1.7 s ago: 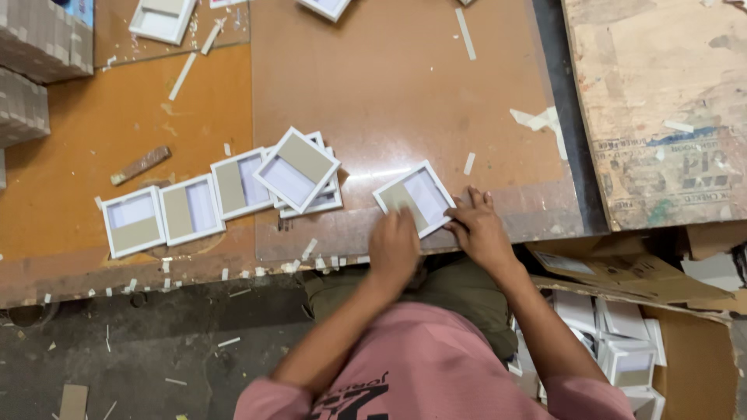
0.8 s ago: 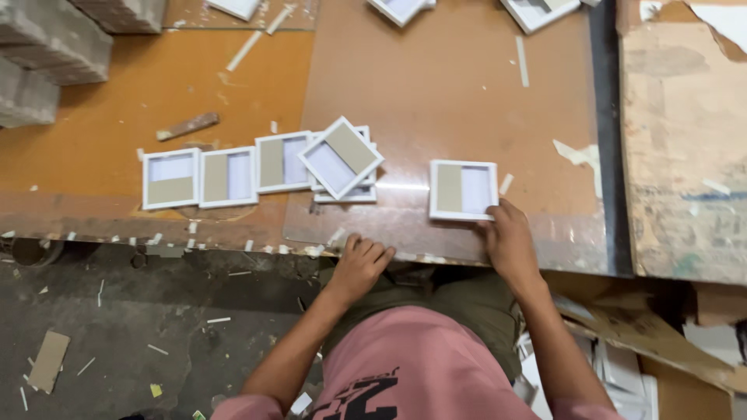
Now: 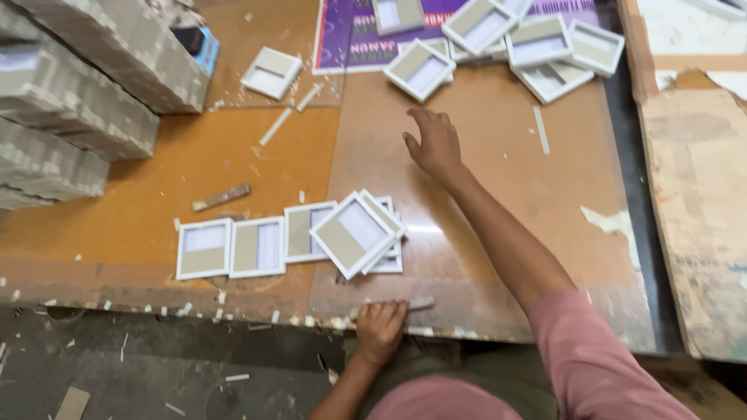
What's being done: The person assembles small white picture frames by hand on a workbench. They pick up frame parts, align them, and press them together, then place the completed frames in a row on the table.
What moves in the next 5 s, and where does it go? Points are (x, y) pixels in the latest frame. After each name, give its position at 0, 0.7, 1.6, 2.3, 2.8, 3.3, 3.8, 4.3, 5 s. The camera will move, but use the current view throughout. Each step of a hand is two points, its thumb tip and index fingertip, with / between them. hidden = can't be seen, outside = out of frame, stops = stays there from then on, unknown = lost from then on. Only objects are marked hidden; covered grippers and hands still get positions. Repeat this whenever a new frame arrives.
flat smoothing stick: (393, 308) hidden (483, 256) (447, 265) (485, 272) (482, 295) (492, 292) (488, 256) (455, 201)
white square frame with beige insert: (419, 70) (507, 281) (505, 289) (487, 275) (489, 267) (485, 265) (490, 255) (488, 256) (494, 272)
left hand: (402, 315)/(404, 300) (456, 289)/(461, 269) (505, 271)/(514, 265) (444, 275)/(445, 248) (486, 281)/(497, 255) (490, 303)/(497, 282) (505, 292)/(512, 272) (496, 272)/(490, 240) (470, 223)/(468, 197)
right hand: (408, 139)/(412, 113) (501, 319)/(501, 304) (504, 326)/(531, 301) (509, 286)/(502, 290) (535, 298)/(498, 272) (475, 301)/(486, 279) (482, 285)/(487, 274) (472, 287)/(485, 261) (489, 292)/(496, 269)

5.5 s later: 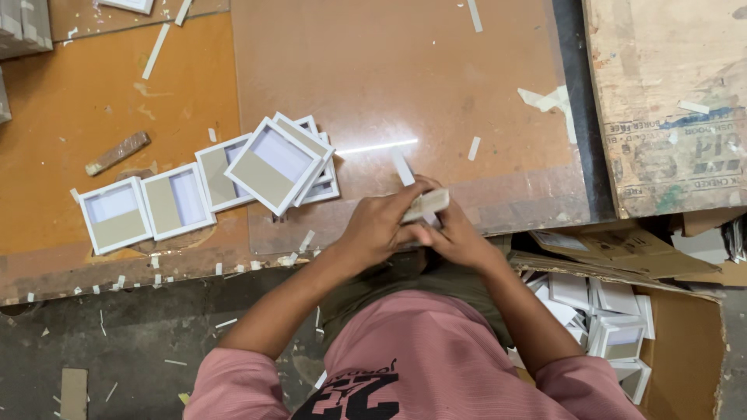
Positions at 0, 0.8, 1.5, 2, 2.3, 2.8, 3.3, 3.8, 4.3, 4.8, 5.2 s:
flat smoothing stick: (413, 210) (398, 131) (408, 180) (440, 182) (407, 213) (392, 238) (380, 248) (392, 212) (443, 255) (424, 201) (411, 169)
white square frame with beige insert: (273, 166) (273, 166) (273, 166) (273, 166) (273, 166) (273, 166) (313, 168) (438, 175) (437, 199) (427, 201) (425, 212)
white square frame with beige insert: (414, 190) (427, 170) (438, 179) (448, 167) (430, 172) hidden hidden hidden hidden hidden hidden
left hand: (428, 220)/(427, 177) (409, 136)/(421, 129) (433, 194)/(435, 186) (473, 193)/(469, 186) (428, 220)/(430, 216) (412, 249)/(416, 231) (409, 252)/(412, 238) (399, 224)/(394, 192) (444, 268)/(468, 237) (419, 206)/(439, 180) (407, 178)/(420, 150)
right hand: (414, 231)/(419, 187) (421, 203)/(479, 154) (421, 216)/(447, 173) (403, 210)/(421, 172) (432, 205)/(462, 175) (518, 275)/(557, 257) (329, 197)/(322, 176) (443, 206)/(443, 186) (457, 274)/(447, 171) (525, 192)/(423, 184) (529, 185)/(414, 192)

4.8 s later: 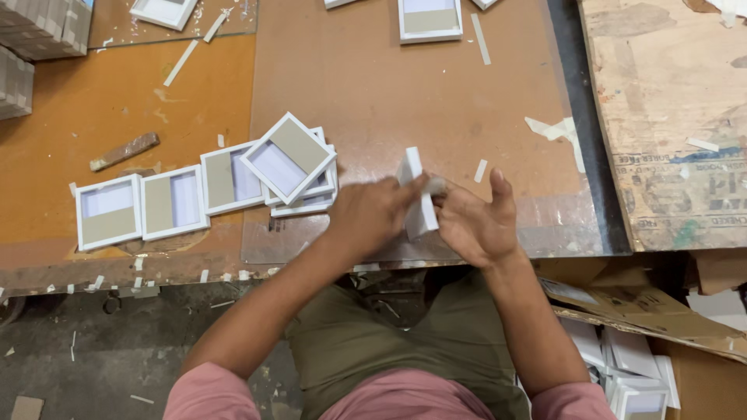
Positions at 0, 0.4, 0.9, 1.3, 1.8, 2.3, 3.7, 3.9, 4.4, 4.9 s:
flat smoothing stick: (414, 192) (404, 162) (387, 253) (405, 212) (393, 181) (421, 219) (404, 167) (403, 202) (431, 209) (371, 274)
white square frame with beige insert: (417, 194) (414, 202) (422, 186) (396, 190) (405, 196) (419, 208) (431, 213) (435, 207) (429, 223) hidden
left hand: (409, 197)/(428, 174) (400, 170)/(413, 146) (388, 262)/(404, 237) (403, 214)/(412, 183) (411, 197)/(402, 175) (419, 218)/(430, 190) (430, 167)/(437, 163) (434, 196)/(440, 186) (461, 220)/(464, 215) (380, 288)/(392, 273)
right hand: (504, 172)/(414, 178) (507, 168)/(405, 182) (427, 195)/(425, 182) (412, 215)/(411, 202) (405, 249)/(420, 200) (421, 229)/(425, 209) (419, 250)/(485, 188) (420, 241)/(487, 190) (431, 258)/(491, 197) (539, 314)/(630, 290)

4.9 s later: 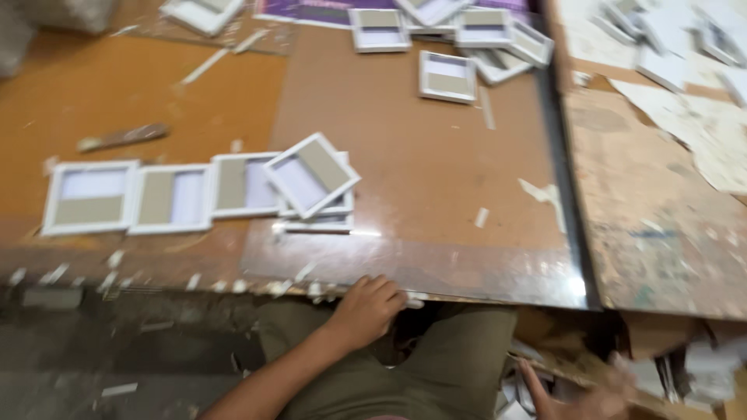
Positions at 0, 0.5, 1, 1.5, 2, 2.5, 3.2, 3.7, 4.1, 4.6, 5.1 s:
flat smoothing stick: (383, 297) (320, 309) (429, 273) (426, 243) (438, 277) (435, 281) (414, 211) (430, 278) (447, 282) (443, 249) (438, 241)
white square frame with beige insert: (312, 174) (322, 192) (430, 247) (421, 253) (423, 243) (420, 238) (428, 239) (436, 244) (435, 258) (440, 256) (444, 261)
left hand: (389, 314)/(404, 300) (324, 305)/(322, 293) (434, 274)/(442, 253) (427, 244)/(438, 226) (448, 289)/(450, 262) (436, 284)/(449, 269) (433, 220)/(424, 214) (463, 295)/(456, 266) (460, 268)/(445, 264) (462, 272)/(462, 239) (457, 242)/(451, 236)
right hand: (530, 363)/(613, 349) (343, 228)/(340, 213) (423, 282)/(431, 282) (445, 279)/(425, 274) (414, 283)/(411, 288) (414, 277)/(414, 272) (425, 267)/(426, 258) (413, 314)/(431, 281) (436, 288)/(437, 266) (410, 308)/(454, 255) (438, 289)/(446, 270)

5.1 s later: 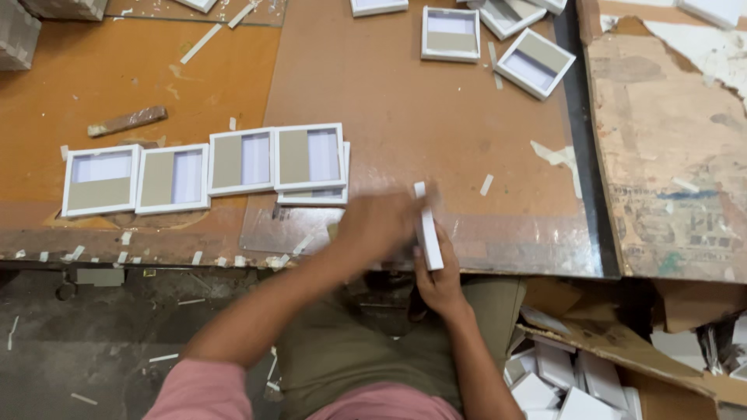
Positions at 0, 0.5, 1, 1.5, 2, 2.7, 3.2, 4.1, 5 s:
flat smoothing stick: (409, 204) (413, 183) (408, 198) (362, 293) (313, 295) (381, 180) (414, 230) (425, 244) (415, 249)
white square frame with beige insert: (426, 226) (431, 228) (428, 222) (595, 353) hidden hidden hidden hidden hidden
white square frame with beige insert: (309, 156) (309, 156) (309, 156) (309, 156) (311, 168) (405, 208) (397, 202) (408, 206) (401, 214)
left hand: (427, 203)/(422, 198) (438, 190)/(447, 184) (443, 205)/(441, 200) (362, 309)/(381, 296) (314, 294)/(307, 273) (392, 201)/(397, 161) (419, 237)/(416, 218) (437, 254)/(434, 229) (425, 266)/(426, 218)
right hand: (419, 254)/(425, 234) (418, 266)/(475, 210) (419, 262)/(475, 206) (532, 338)/(570, 305) (322, 207)/(327, 199) (415, 243)/(418, 201) (401, 231)/(399, 222) (407, 246)/(417, 207) (405, 259)/(411, 237)

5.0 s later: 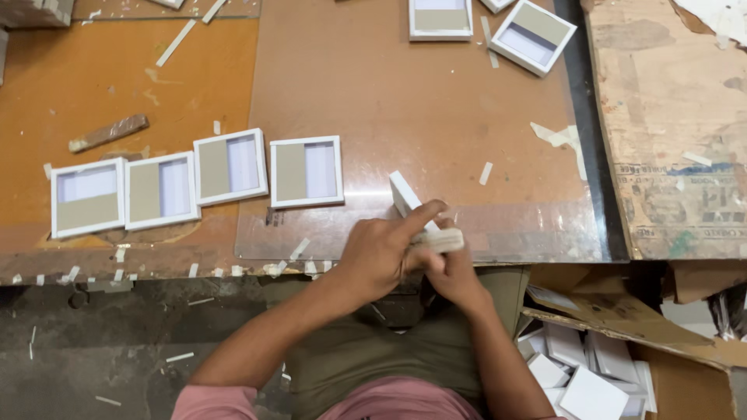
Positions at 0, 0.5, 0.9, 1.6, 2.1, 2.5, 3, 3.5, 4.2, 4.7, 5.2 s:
flat smoothing stick: (426, 241) (394, 131) (424, 156) (406, 208) (399, 207) (446, 191) (419, 133) (431, 162) (357, 315) (370, 301) (391, 287)
white square frame with beige insert: (410, 208) (434, 198) (444, 196) (426, 195) (435, 196) (440, 164) (446, 165) (437, 159) hidden hidden hidden
left hand: (438, 260)/(437, 208) (399, 149)/(407, 122) (441, 174)/(451, 163) (431, 228)/(441, 222) (404, 200)/(402, 183) (452, 192)/(458, 164) (423, 138)/(425, 112) (438, 164)/(442, 156) (375, 304)/(387, 286) (380, 289)/(391, 281) (388, 288)/(405, 285)
right hand: (417, 247)/(422, 224) (438, 203)/(499, 173) (421, 232)/(477, 175) (426, 246)/(479, 179) (446, 215)/(470, 191) (449, 190)/(463, 170) (446, 180)/(458, 168) (446, 177)/(457, 164) (482, 258)/(504, 238) (304, 205)/(315, 186) (311, 197)/(326, 189)

